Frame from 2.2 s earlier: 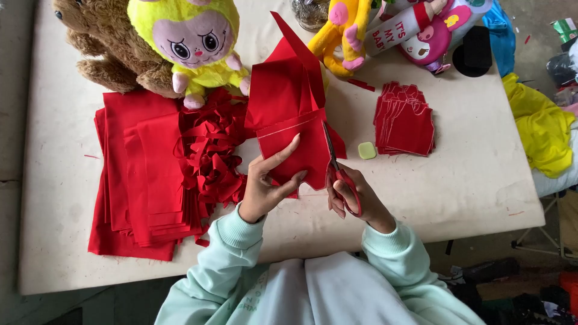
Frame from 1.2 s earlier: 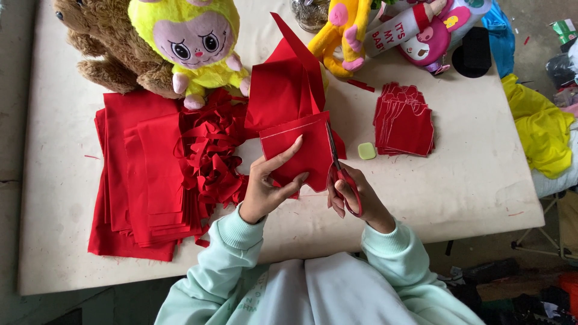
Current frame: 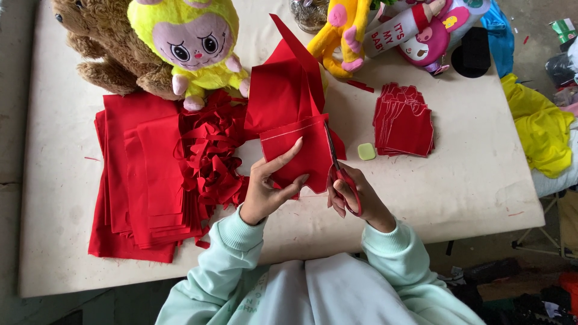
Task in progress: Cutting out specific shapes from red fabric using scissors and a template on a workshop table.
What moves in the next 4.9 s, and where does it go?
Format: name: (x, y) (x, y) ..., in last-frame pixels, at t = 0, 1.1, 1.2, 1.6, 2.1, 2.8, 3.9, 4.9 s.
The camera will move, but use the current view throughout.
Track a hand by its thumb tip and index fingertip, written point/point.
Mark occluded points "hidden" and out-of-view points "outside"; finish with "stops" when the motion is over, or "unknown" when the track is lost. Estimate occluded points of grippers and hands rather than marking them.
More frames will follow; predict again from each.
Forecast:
red-handled scissors: (338, 171) (339, 169) (340, 169) (341, 169) (337, 166) (331, 162) (316, 188) (318, 183)
chalk-outlined red fabric piece: (296, 155) (299, 155) (300, 156) (301, 158) (295, 143) (301, 134) (259, 133) (272, 133)
left hand: (309, 178)/(302, 143) (310, 177)/(302, 141) (311, 178)/(304, 141) (309, 181)/(304, 146) (284, 155)/(270, 123) (275, 162)/(259, 137) (291, 159)/(267, 140) (298, 158)/(273, 135)
right hand: (335, 181)/(325, 187) (338, 180)/(325, 184) (341, 182)/(324, 183) (340, 181)/(323, 180) (341, 179)/(328, 188) (331, 165)/(320, 179) (315, 208)/(302, 203) (322, 205)/(304, 199)

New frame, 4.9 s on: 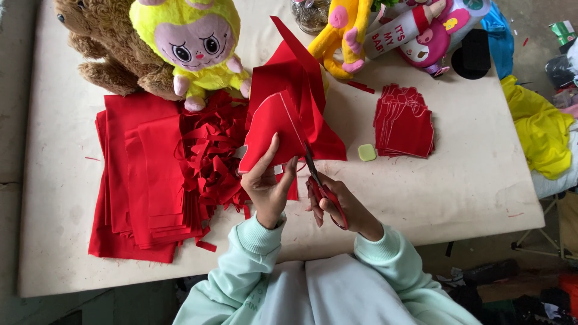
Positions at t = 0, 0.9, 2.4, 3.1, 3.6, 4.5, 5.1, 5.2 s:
red-handled scissors: (319, 184) (320, 182) (324, 177) (325, 176) (328, 175) stops
chalk-outlined red fabric piece: (273, 134) (271, 132) (279, 132) (280, 130) (287, 134) (287, 133) (291, 136) (292, 136)
left hand: (298, 159)/(274, 136) (296, 156)/(271, 132) (307, 156)/(282, 131) (308, 154)/(283, 128) (313, 157)/(290, 129) (314, 157)/(291, 129) (318, 161)/(296, 131) (319, 161)/(297, 132)
right hand: (322, 206)/(304, 199) (314, 201)/(314, 201) (319, 194)/(313, 195) (321, 191)/(315, 195) (329, 191)/(315, 192) (322, 187)/(316, 193) (329, 187)/(316, 191) (328, 186)/(316, 192)

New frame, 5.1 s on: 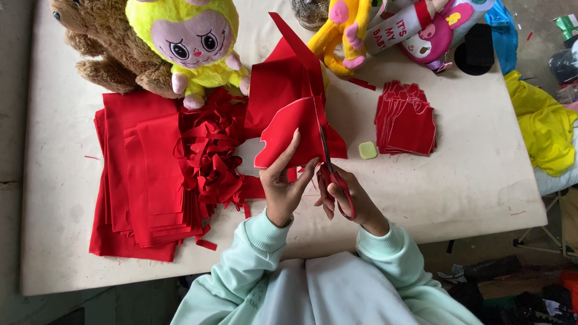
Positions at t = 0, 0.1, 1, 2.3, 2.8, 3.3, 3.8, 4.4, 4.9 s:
chalk-outlined red fabric piece: (291, 135) (291, 135) (295, 139) (296, 142) (297, 147) stops
left hand: (318, 160)/(295, 130) (318, 160)/(296, 131) (321, 165)/(300, 134) (323, 166)/(300, 134) (325, 169)/(302, 138) (326, 170)/(303, 138) stops
right hand: (329, 187)/(316, 191) (328, 186)/(316, 191) (332, 182)/(316, 185) (332, 179)/(316, 183) (334, 176)/(318, 185) (332, 175)/(318, 187) (336, 173)/(321, 183) (335, 171)/(323, 184) (332, 170)/(323, 185)

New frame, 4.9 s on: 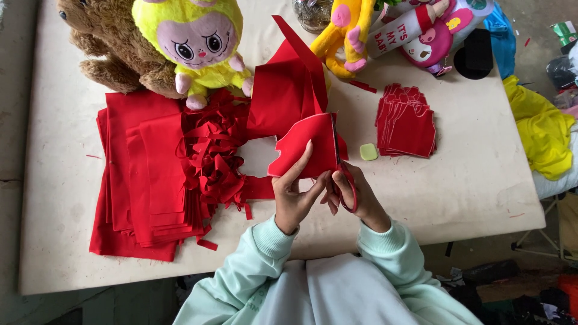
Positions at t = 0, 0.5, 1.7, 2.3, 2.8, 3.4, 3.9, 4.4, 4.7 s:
red-handled scissors: (340, 163) (344, 161) (350, 159) (444, 121) (434, 117) (345, 134) (381, 103) (353, 149) (358, 148)
chalk-outlined red fabric piece: (306, 147) (311, 153) (317, 175) (408, 128) stops
large red fabric sheet: (290, 99) (290, 99) (290, 99) (290, 99) (290, 99) (294, 106) (320, 111) (329, 106) (329, 106)
white paper template: (256, 156) (256, 156) (256, 156) (256, 156) (256, 156) (256, 156) (274, 157) (306, 162) (321, 155)
small bunch of red fabric scraps: hidden hidden hidden (319, 172) (316, 176) (261, 152) hidden hidden hidden
left hand: (330, 173)/(309, 142) (334, 180)/(317, 150) (324, 192)/(327, 183) (311, 185)/(316, 163) (313, 178)/(315, 178) (263, 164)/(254, 144) (262, 157)/(264, 154) (294, 170)/(301, 172) (298, 176)/(300, 177)
right hand: (335, 170)/(325, 185) (341, 167)/(324, 183) (326, 174)/(337, 162) (420, 130)/(440, 128) (418, 121)/(441, 128) (327, 142)/(347, 131) (376, 111)/(392, 109) (343, 149)/(341, 151) (333, 162)/(348, 152)

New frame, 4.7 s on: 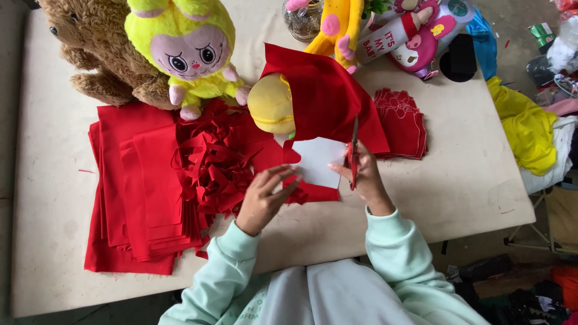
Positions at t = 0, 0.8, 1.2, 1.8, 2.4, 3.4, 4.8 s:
red-handled scissors: (353, 153) (326, 175) (334, 171) (385, 187) stops
white paper template: (318, 162) (313, 175) (310, 178) stops
pale yellow tailor's chalk: (364, 158) (364, 158) (364, 158) (364, 158) (364, 158) (364, 158) (351, 161)
left hand: (296, 184)/(298, 184) (294, 168)/(281, 137) (291, 147)/(288, 147) (304, 174)/(289, 147) (308, 190)/(306, 165) (257, 165)/(254, 151) (315, 192)/(315, 179)
right hand: (329, 168)/(343, 157) (322, 188)/(331, 170) (336, 181)/(341, 166) (392, 201)/(395, 186) (332, 185)/(331, 173) (320, 191)/(319, 169) (349, 170)/(360, 151)

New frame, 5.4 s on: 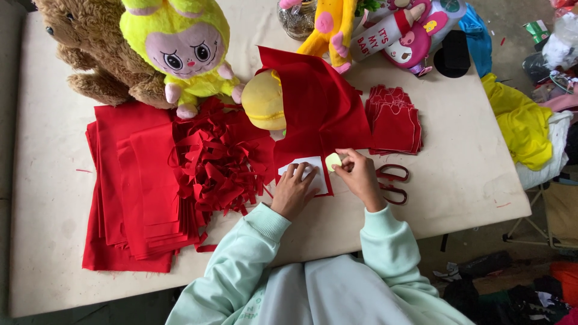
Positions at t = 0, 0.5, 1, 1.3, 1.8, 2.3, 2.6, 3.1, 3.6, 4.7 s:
pale yellow tailor's chalk: (333, 162) (328, 156) (327, 154) (328, 155) (328, 161) (330, 177) (332, 184) (336, 190) (330, 159) (323, 148)
left hand: (315, 187)/(317, 172) (316, 189)/(317, 172) (313, 188)/(317, 174) (313, 188)/(317, 174) (312, 189)/(316, 174) (313, 188)/(316, 174) (313, 189)/(316, 174) (314, 190)/(316, 175) (316, 192)/(317, 173) (310, 202)/(319, 175)
right hand: (335, 168)/(335, 152) (329, 161)/(328, 148) (328, 158)/(326, 147) (329, 158)/(328, 147) (329, 165)/(328, 154) (331, 181)/(330, 171) (333, 189)/(332, 178) (338, 196)/(334, 182) (332, 163)/(331, 148) (326, 151)/(327, 148)

